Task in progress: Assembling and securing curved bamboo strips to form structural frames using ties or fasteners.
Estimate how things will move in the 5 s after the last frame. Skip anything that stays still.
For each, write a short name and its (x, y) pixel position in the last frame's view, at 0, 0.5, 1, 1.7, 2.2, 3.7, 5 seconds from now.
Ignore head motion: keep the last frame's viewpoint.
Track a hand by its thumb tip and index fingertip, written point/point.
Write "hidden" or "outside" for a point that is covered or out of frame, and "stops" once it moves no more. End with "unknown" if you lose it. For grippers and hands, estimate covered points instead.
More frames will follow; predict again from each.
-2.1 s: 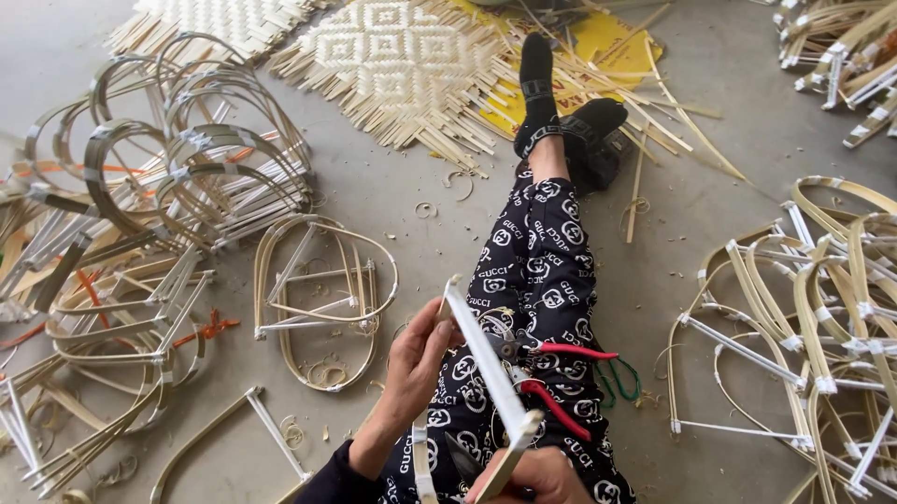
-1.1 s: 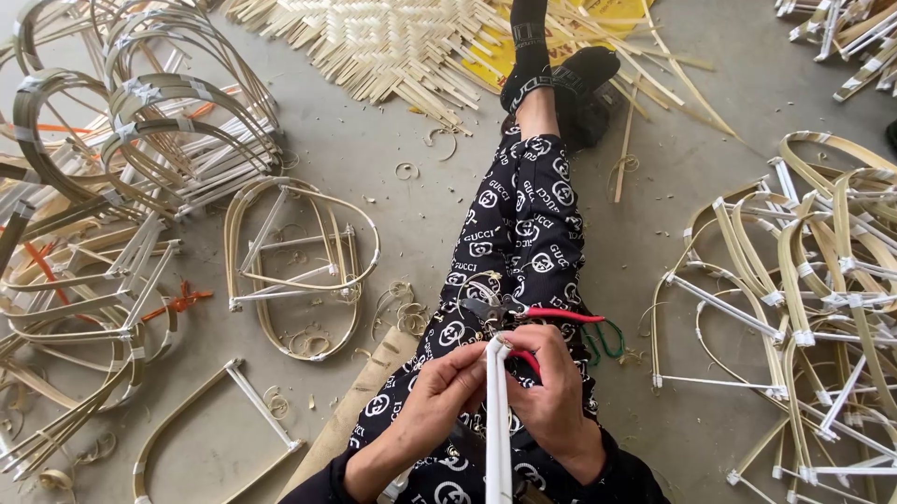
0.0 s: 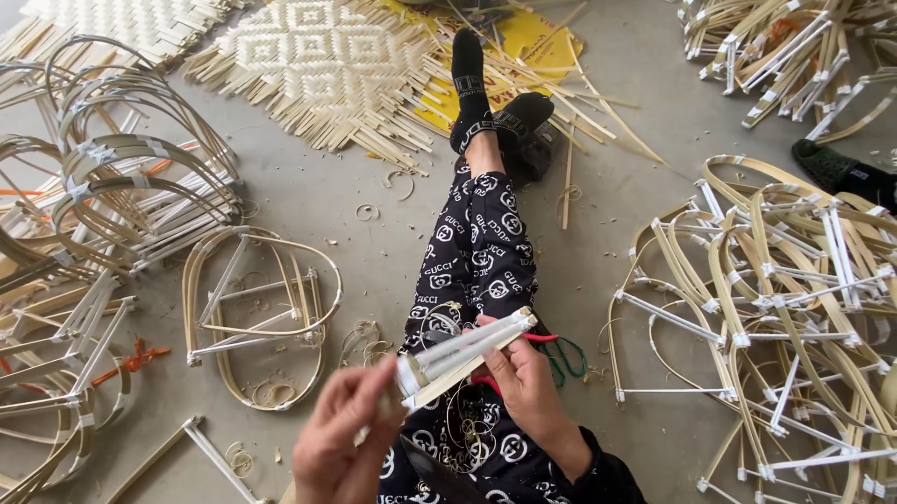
U-shaped bamboo frame with white crossbars: (451, 375) (460, 419) (422, 442) (439, 449) (424, 456) (375, 394) (521, 338)
red-handled pruning shears: (491, 357) (491, 357) (491, 357) (473, 396) (495, 379) (471, 356) (473, 354)
left hand: (400, 411)/(396, 365) (446, 396)/(466, 352) (429, 379)/(446, 360) (434, 394)/(454, 381) (427, 396)/(446, 386) (305, 305)/(316, 285) (485, 385)/(504, 333)
right hand: (485, 349)/(476, 321) (484, 366)/(469, 351) (464, 406)/(477, 337) (486, 416)/(486, 363) (502, 412)/(493, 346) (480, 394)/(503, 327) (490, 376)/(489, 336)

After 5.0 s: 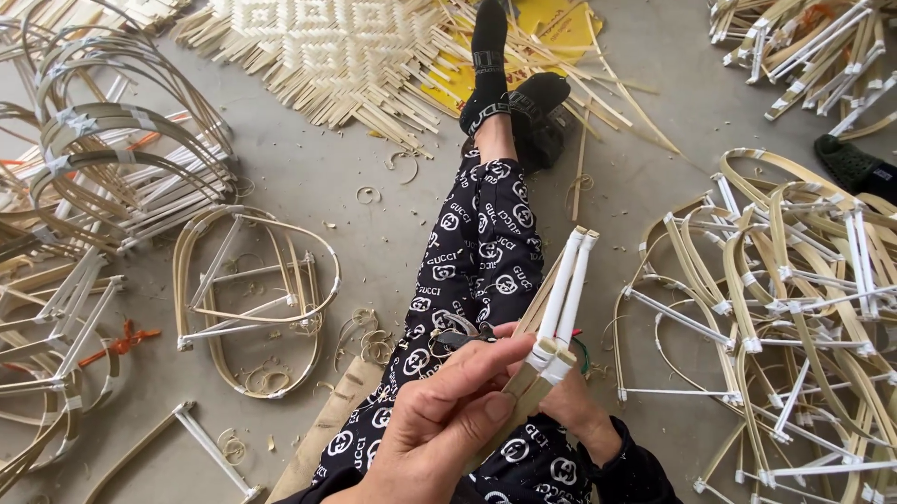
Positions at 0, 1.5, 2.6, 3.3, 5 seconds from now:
U-shaped bamboo frame with white crossbars: (269, 267) (365, 299) (376, 407) (455, 355) (472, 375)
left hand: (505, 400)/(527, 343) (369, 416)/(415, 395) (440, 300)/(435, 291) (425, 303)/(436, 283) (411, 397)/(429, 384)
right hand: (500, 378)/(501, 335) (520, 296)/(489, 282) (474, 379)/(453, 365) (488, 374)/(465, 355) unknown

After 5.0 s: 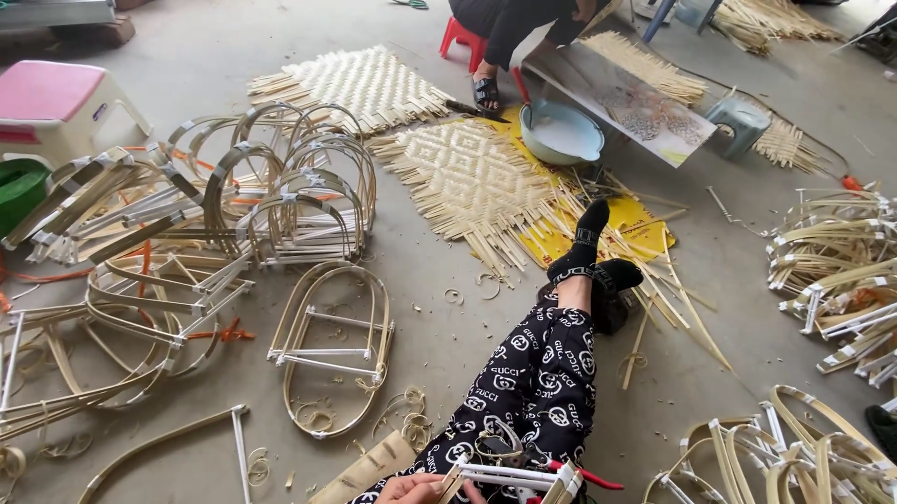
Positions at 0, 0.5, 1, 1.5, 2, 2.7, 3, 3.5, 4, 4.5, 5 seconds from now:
U-shaped bamboo frame with white crossbars: (505, 483) (464, 453) (421, 421) (489, 476) (444, 481) outside outside outside outside outside outside
red-handled pruning shears: (540, 469) (540, 469) (540, 469) (540, 469) (540, 469) outside outside outside outside outside outside

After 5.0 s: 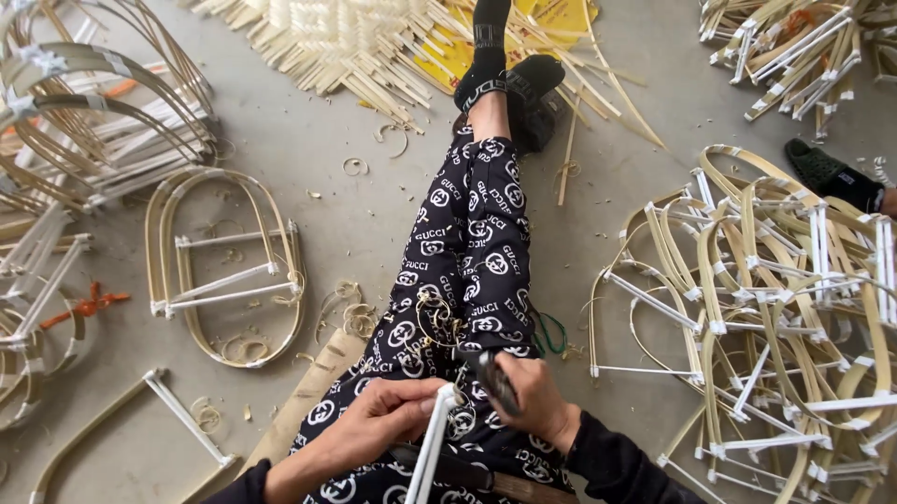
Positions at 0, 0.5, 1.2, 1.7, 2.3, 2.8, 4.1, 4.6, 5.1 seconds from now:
U-shaped bamboo frame with white crossbars: (432, 448) (439, 370) (421, 424) (422, 441) (369, 431) (376, 376) (413, 360) (476, 400) (486, 450)
red-handled pruning shears: (495, 384) (505, 320) (614, 368) (503, 400) (487, 379) (460, 363) stops
knife with dark blade and wooden handle: (479, 476) (479, 476) (479, 476) (479, 476) (479, 476) (479, 476) (458, 442) (480, 452) (423, 491)
left hand: (428, 399)/(451, 382) (382, 433)/(397, 361) (428, 370)/(454, 354) (428, 391)/(450, 379) (379, 366)/(398, 348) (307, 294)/(318, 262) (359, 400)/(378, 392) (386, 434)/(408, 428) (394, 455)/(413, 458)
right hand: (486, 382)/(491, 373) (466, 334)/(466, 315) (550, 365)/(585, 318) (498, 409)/(496, 347) (473, 391)/(478, 349) (480, 405)/(468, 344) (438, 450)/(434, 424) (452, 412)/(437, 394) (415, 483)/(414, 435)

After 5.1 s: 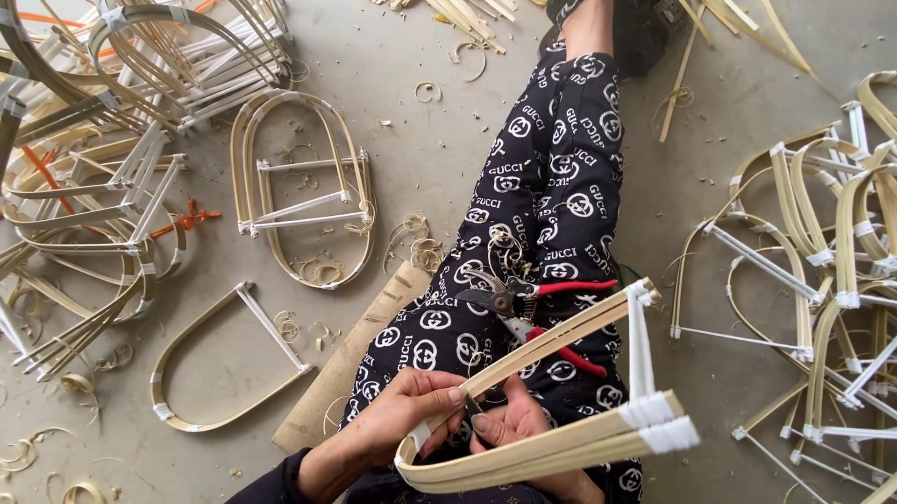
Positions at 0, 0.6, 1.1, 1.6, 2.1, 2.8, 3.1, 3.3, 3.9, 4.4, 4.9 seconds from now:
U-shaped bamboo frame with white crossbars: (554, 399) (557, 402) (500, 416) (540, 395) (565, 389) (494, 431) (528, 416) (539, 419) (557, 423) (514, 440) (561, 423)
knife with dark blade and wooden handle: (484, 427) (485, 432) (537, 401) (499, 423) (500, 420) (537, 440) (512, 418) (508, 424) (489, 450) (530, 420) (492, 450)
left hand: (458, 391)/(477, 396) (447, 405)/(462, 412) (414, 439)/(430, 443) (438, 405)/(459, 402) (454, 397)/(475, 397) (398, 456)/(417, 449) (419, 428)/(440, 428) (426, 425)/(449, 435) (452, 418)/(468, 432) (413, 440)/(434, 448) (459, 418)/(472, 437)
right hand: (477, 419)/(478, 374) (478, 421)/(477, 376) (512, 398)/(507, 362) (486, 418)/(493, 374) (489, 411)/(496, 363) (516, 402)/(515, 360) (499, 418)/(494, 374) (498, 421)/(492, 387) (481, 436)/(481, 403) (522, 411)/(507, 399) (487, 441)/(488, 400)

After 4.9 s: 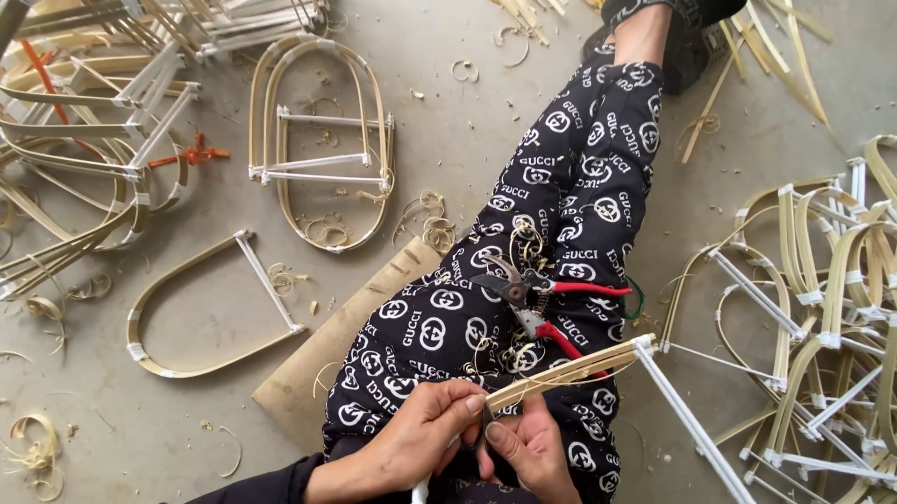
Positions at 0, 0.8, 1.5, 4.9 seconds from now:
U-shaped bamboo frame with white crossbars: (582, 420) (602, 413) (538, 424) (591, 438)
knife with dark blade and wooden handle: (493, 437) (495, 439) (543, 414) (544, 437)
left hand: (478, 402)/(487, 422) (484, 388)/(486, 417) (456, 408)/(472, 417) (499, 423)/(507, 431)
right hand: (496, 428)/(497, 388) (496, 434)/(506, 376) (541, 409)/(538, 376) (527, 451)/(542, 388)

